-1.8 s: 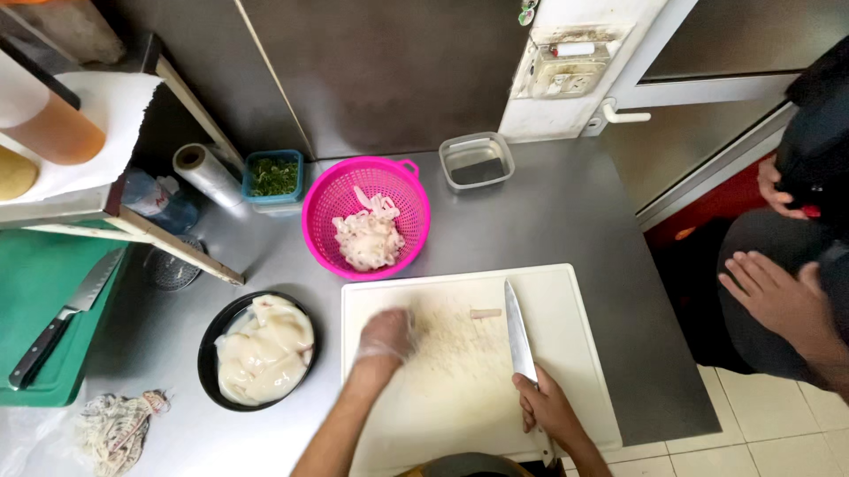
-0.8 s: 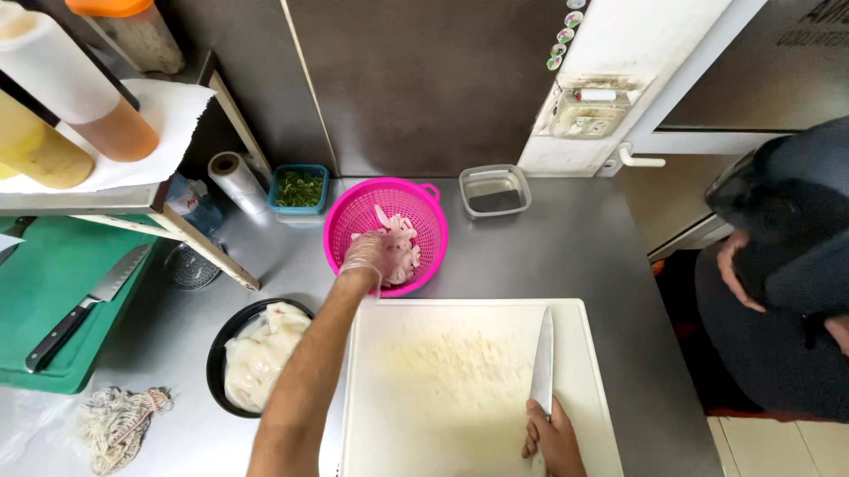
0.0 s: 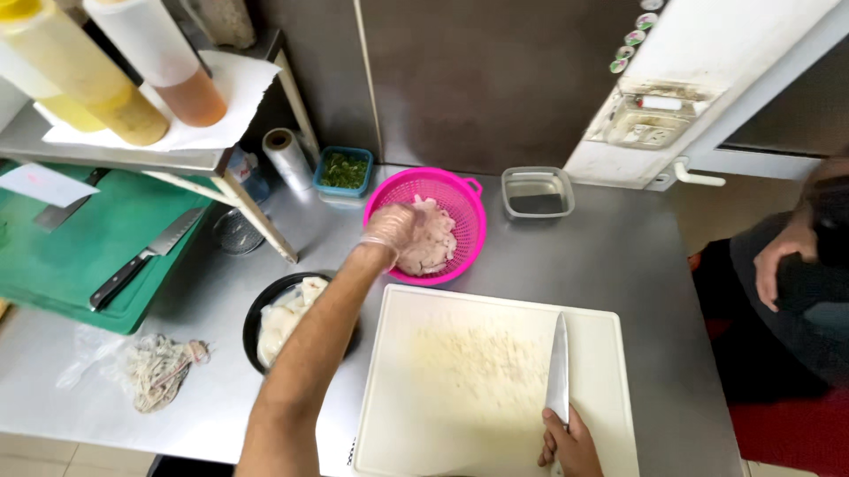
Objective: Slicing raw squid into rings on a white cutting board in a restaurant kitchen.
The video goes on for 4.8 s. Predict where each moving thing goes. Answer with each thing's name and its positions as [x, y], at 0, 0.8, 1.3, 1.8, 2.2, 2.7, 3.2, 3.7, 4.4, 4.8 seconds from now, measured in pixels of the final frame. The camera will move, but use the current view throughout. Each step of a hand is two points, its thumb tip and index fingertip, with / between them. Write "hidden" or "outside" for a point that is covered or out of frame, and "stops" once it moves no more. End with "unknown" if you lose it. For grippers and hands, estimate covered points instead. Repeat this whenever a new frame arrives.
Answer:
large chef's knife: [557, 390] [538, 379] [538, 383] [527, 379] [465, 405] [508, 378] [529, 364] [536, 363] [535, 363] [525, 368]
white raw squid tube: hidden [302, 317] [296, 304] [460, 328] [460, 352] [458, 354] [461, 350] [471, 339] stops
left hand: [421, 215]/[417, 204] [302, 301]/[306, 300] [292, 284]/[288, 283] [442, 346]/[443, 339] [419, 397]/[429, 390] [421, 391]/[434, 380] [421, 390]/[431, 396] [486, 359]/[492, 337] [483, 352]/[491, 335] [464, 366]/[493, 350]
right hand: [545, 409]/[541, 412] [533, 405]/[537, 415] [534, 411]/[538, 424] [528, 400]/[525, 407] [485, 427]/[493, 437] [515, 405]/[512, 397] [543, 394]/[548, 401] [546, 398]/[554, 407] [544, 398]/[553, 410] [539, 402]/[544, 409]

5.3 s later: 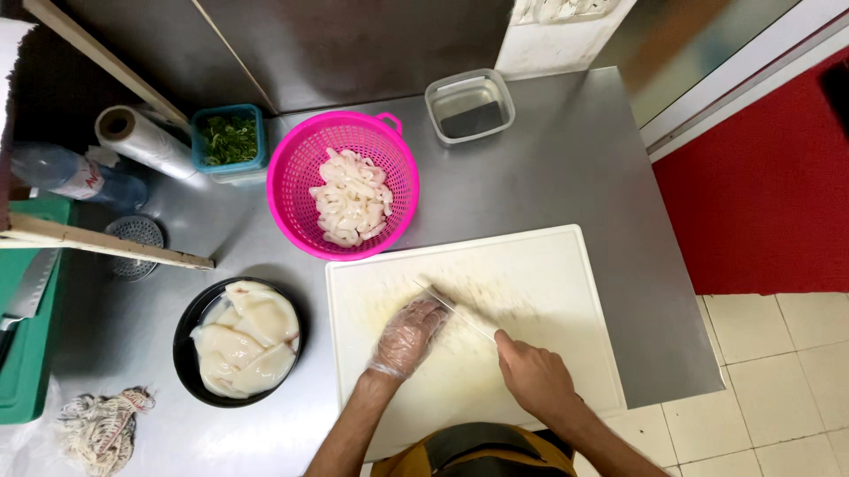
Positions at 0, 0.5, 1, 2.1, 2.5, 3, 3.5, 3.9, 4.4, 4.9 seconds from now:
large chef's knife: [480, 323] [493, 335] [484, 332] [475, 337] [484, 345] [497, 363] [444, 327] [498, 364] [448, 336] [471, 364]
white raw squid tube: [424, 305] [427, 305] [429, 303] [423, 306] [422, 310] [424, 313] [421, 317] stops
left hand: [440, 323]/[445, 311] [440, 323]/[447, 313] [442, 324]/[445, 318] [434, 331]/[435, 325] [433, 336]/[434, 327] [426, 339]/[433, 329] [431, 344]/[436, 332] [423, 344]/[426, 338] [427, 348]/[432, 340] [420, 352]/[426, 343]
right hand: [504, 355]/[505, 352] [514, 365]/[509, 350] [511, 365]/[507, 360] [495, 370]/[490, 346] [508, 380]/[505, 376] [517, 394]/[520, 390] [471, 366]/[466, 342] [517, 398]/[519, 398] [474, 376]/[471, 358] [497, 399]/[491, 388]

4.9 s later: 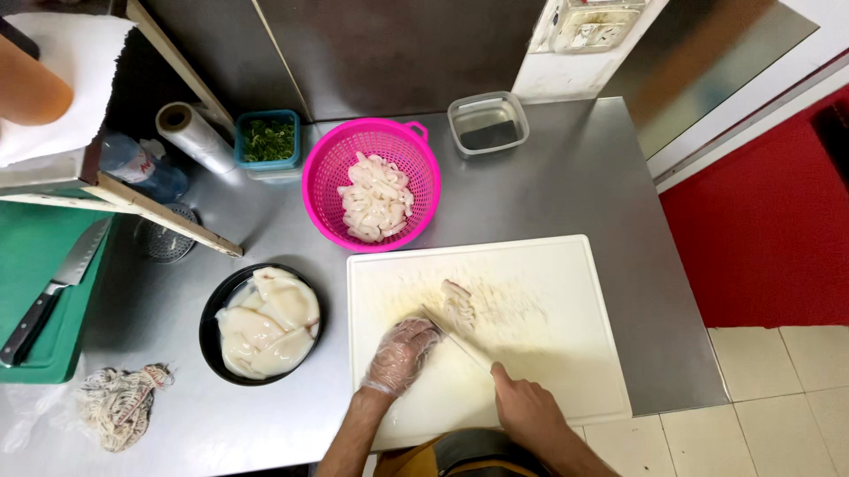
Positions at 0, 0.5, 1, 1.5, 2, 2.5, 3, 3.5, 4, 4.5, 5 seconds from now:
large chef's knife: [480, 358] [494, 367] [470, 358] [463, 363] [478, 375] [482, 392] [445, 361] [460, 384] [470, 382] [526, 328] [538, 326]
left hand: [432, 342]/[439, 334] [426, 345]/[439, 336] [430, 345]/[436, 340] [424, 350]/[431, 343] [413, 350]/[421, 343] [411, 353]/[423, 348] [409, 359]/[421, 348] [402, 358]/[402, 353] [389, 346]/[383, 334] [405, 293]/[403, 295] [435, 338]/[455, 315]
right hand: [504, 392]/[499, 382] [519, 415]/[515, 402] [486, 389]/[481, 369] [481, 396]/[479, 383] [497, 410]/[500, 407] [509, 426]/[503, 412] [469, 402]/[466, 383] [492, 413]/[483, 404] [493, 414]/[497, 409] [523, 358]/[525, 341] [531, 348]/[526, 339]

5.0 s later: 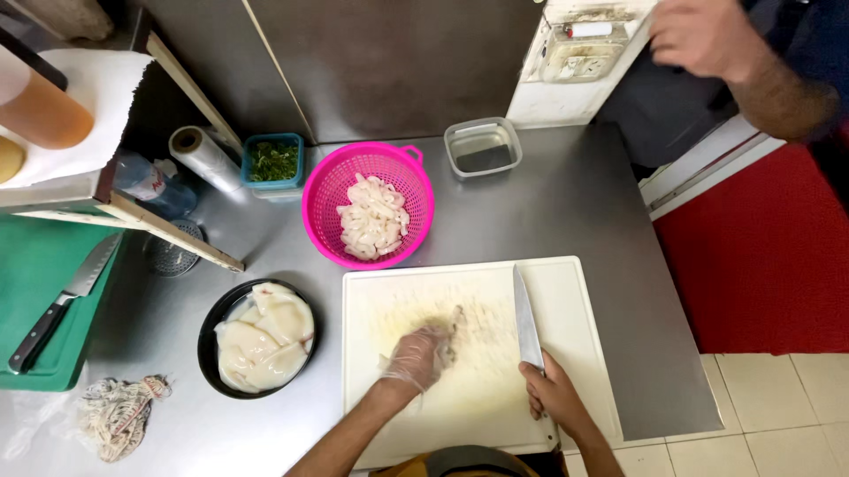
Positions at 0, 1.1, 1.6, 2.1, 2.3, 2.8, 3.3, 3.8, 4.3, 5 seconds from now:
large chef's knife: [529, 343] [526, 339] [524, 337] [522, 337] [519, 337] [515, 335] [495, 347] [472, 352] [514, 337] [519, 353]
white raw squid tube: [440, 334] [375, 230] hidden hidden hidden hidden hidden hidden hidden hidden
pinkish raw squid tube: hidden hidden hidden [261, 336] [251, 341] [238, 322] [420, 324] [424, 336] [434, 326] [439, 321]
left hand: [430, 354]/[450, 331] [393, 263]/[398, 251] [388, 335]/[389, 332] [254, 338]/[237, 348] [244, 329]/[228, 347] [234, 302]/[235, 305] [386, 340]/[375, 357] [395, 369]/[398, 364] [435, 344]/[438, 326] [449, 331]/[454, 309]
right hand: [522, 365]/[517, 356] [519, 363]/[519, 366] [519, 362]/[516, 358] [516, 364]/[515, 363] [513, 364]/[513, 363] [512, 363]/[511, 360] [499, 370]/[502, 383] [480, 379]/[480, 380] [521, 366]/[534, 380] [524, 376]/[536, 392]

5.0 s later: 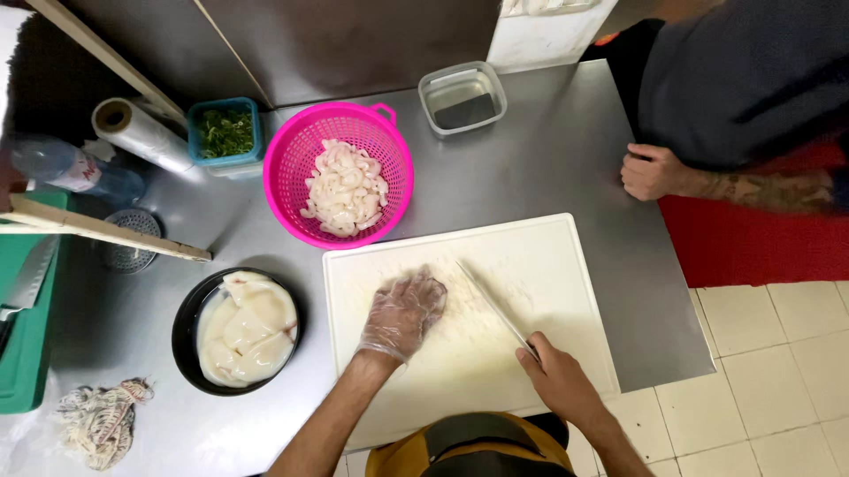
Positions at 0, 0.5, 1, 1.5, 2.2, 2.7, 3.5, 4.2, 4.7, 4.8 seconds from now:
large chef's knife: [511, 326] [515, 337] [518, 326] [498, 341] [498, 330] [497, 324] [501, 323] [480, 334] [484, 324] [480, 325]
pinkish raw squid tube: [424, 299] [424, 306] [423, 303] [422, 305] [425, 305] [422, 307] [421, 306] [400, 330] stops
left hand: [436, 309]/[440, 285] [431, 323]/[439, 294] [433, 322]/[440, 294] [443, 319]/[439, 285] [431, 311]/[434, 287] [424, 311]/[431, 286] [412, 318]/[407, 291] [365, 382]/[371, 371] [316, 394]/[327, 395] [339, 377]/[353, 367]
right hand: [517, 350]/[530, 364] [537, 366]/[522, 339] [540, 354]/[522, 333] [512, 377]/[503, 348] [518, 367]/[509, 338] [523, 361]/[504, 328] [532, 368]/[510, 330] [515, 379]/[491, 345] [521, 374]/[495, 336] [515, 372]/[490, 335]

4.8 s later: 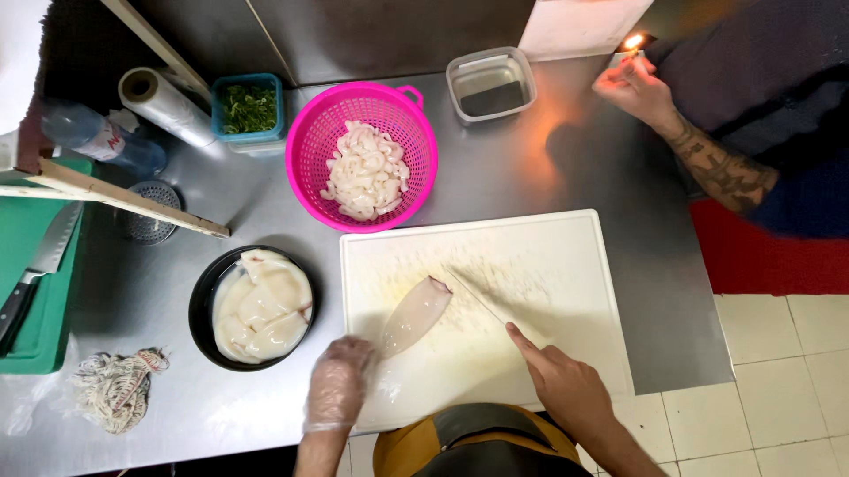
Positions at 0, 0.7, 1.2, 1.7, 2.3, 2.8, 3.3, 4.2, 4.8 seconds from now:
large chef's knife: [501, 315] [486, 326] [450, 293] [487, 327] [485, 331] [486, 339] [481, 337] [468, 336] [481, 349]
pinkish raw squid tube: [415, 317] [425, 301] [422, 300] [427, 296] [427, 298] [423, 302] [425, 302] [419, 311] [419, 313]
left hand: [356, 357]/[369, 348] [438, 313]/[451, 298] [436, 315]/[448, 298] [437, 318]/[444, 306] [436, 318]/[446, 306] [438, 320]/[443, 311] [435, 326]/[442, 315] [434, 333]/[441, 324] [421, 337]/[430, 328]
right hand: [534, 365]/[511, 326] [514, 368]/[492, 337] [485, 335]/[465, 309] [514, 367]/[491, 335] [511, 374]/[488, 341] [512, 372]/[488, 342] [508, 381]/[483, 347] [498, 386]/[472, 348] [506, 391]/[485, 358]

